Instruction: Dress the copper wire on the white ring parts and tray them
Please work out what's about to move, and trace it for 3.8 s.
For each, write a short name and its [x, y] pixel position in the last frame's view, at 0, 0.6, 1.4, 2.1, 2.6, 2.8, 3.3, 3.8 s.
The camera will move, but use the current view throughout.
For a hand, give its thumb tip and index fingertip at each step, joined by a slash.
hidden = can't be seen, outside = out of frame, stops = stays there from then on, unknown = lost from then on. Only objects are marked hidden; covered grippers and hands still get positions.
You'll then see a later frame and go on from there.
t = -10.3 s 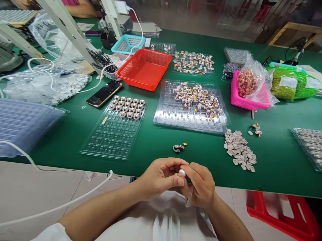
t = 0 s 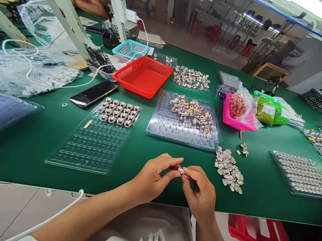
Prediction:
metal tweezers: [192, 181] [188, 173] [193, 184] hidden hidden hidden [191, 214] [186, 222]
left hand: [178, 172]/[187, 163] [179, 173]/[183, 169] [179, 174]/[185, 171] [184, 186]/[177, 176] [184, 186]/[179, 175] [184, 187]/[179, 176] [185, 189]/[186, 187] [177, 189]/[181, 191]
right hand: [186, 176]/[182, 172] [182, 176]/[180, 173] [182, 178]/[181, 174] [180, 185]/[178, 184] [183, 187]/[180, 183] [185, 186]/[181, 182] [186, 189]/[184, 183] [186, 194]/[180, 192]

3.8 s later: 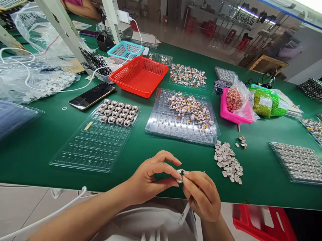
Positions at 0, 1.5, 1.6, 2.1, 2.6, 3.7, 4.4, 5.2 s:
white ring part with copper wire: [180, 176] [173, 186] [172, 185] [176, 175] [176, 172] [175, 175] [175, 172] [178, 168]
metal tweezers: [186, 210] [184, 182] [183, 181] [191, 177] [191, 169] [196, 177] [190, 183] [188, 170]
left hand: [177, 181]/[181, 182] [174, 189]/[177, 183] [176, 190]/[177, 183] [175, 175]/[179, 175] [176, 171]/[183, 173] [179, 174]/[183, 171] [183, 175]/[181, 171] [180, 171]/[177, 167]
right hand: [186, 185]/[179, 183] [179, 180]/[171, 181] [178, 179]/[170, 180] [182, 178]/[181, 177] [182, 174]/[180, 177] [180, 177]/[181, 177] [180, 178]/[178, 176] [180, 173]/[180, 176]

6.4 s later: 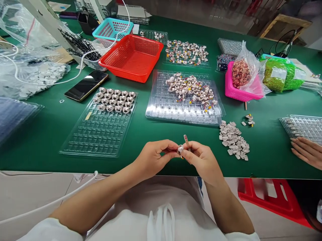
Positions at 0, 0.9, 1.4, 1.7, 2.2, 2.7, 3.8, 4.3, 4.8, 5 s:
white ring part with copper wire: [181, 150] [177, 153] [174, 155] [172, 152] [174, 151] [175, 153] [175, 153] [176, 154] [179, 157] [179, 156]
metal tweezers: [188, 143] [179, 158] [174, 167] [216, 156] [214, 163] [209, 166] [206, 165] [223, 166] [195, 155] [195, 154]
left hand: [179, 152]/[181, 153] [178, 155]/[176, 153] [178, 154]/[178, 148] [177, 151]/[178, 148] [175, 154]/[177, 148] [174, 153]/[178, 151] [176, 153]/[179, 151] [178, 154]/[180, 153] [182, 155]/[185, 154] [180, 155]/[187, 151]
right hand: [180, 149]/[180, 154] [183, 159]/[174, 159] [182, 163]/[169, 160] [209, 153]/[198, 151] [200, 157]/[196, 151] [196, 164]/[197, 159] [194, 163]/[194, 160] [206, 157]/[196, 157] [180, 156]/[183, 155] [182, 155]/[185, 155]

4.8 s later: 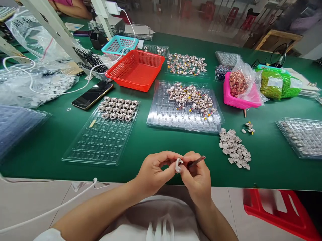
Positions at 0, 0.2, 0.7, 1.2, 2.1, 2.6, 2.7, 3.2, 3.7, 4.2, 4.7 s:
white ring part with copper wire: [179, 165] [179, 164] [181, 168] [179, 169] [179, 162] [179, 161] [178, 162] [182, 165] [181, 168] [178, 166] [178, 175]
metal tweezers: [194, 163] [195, 163] [196, 163] [194, 162] [192, 160] [196, 160] [197, 160] [197, 161] [196, 161] [196, 165] [195, 170]
left hand: [181, 163]/[185, 162] [179, 163]/[186, 159] [179, 165]/[187, 163] [176, 166]/[187, 166] [180, 160]/[184, 159] [181, 160]/[183, 154] [180, 162]/[184, 157] [179, 165]/[185, 160] [182, 170]/[185, 163] [182, 167]/[180, 163] [179, 173]/[181, 169]
right hand: [180, 165]/[183, 164] [182, 163]/[184, 163] [181, 165]/[186, 165] [178, 167]/[184, 166] [177, 165]/[178, 166] [183, 164]/[182, 166] [183, 163]/[182, 166] [183, 164]/[183, 167] [183, 167]/[186, 168] [183, 168]/[182, 166] [182, 175]/[184, 173]

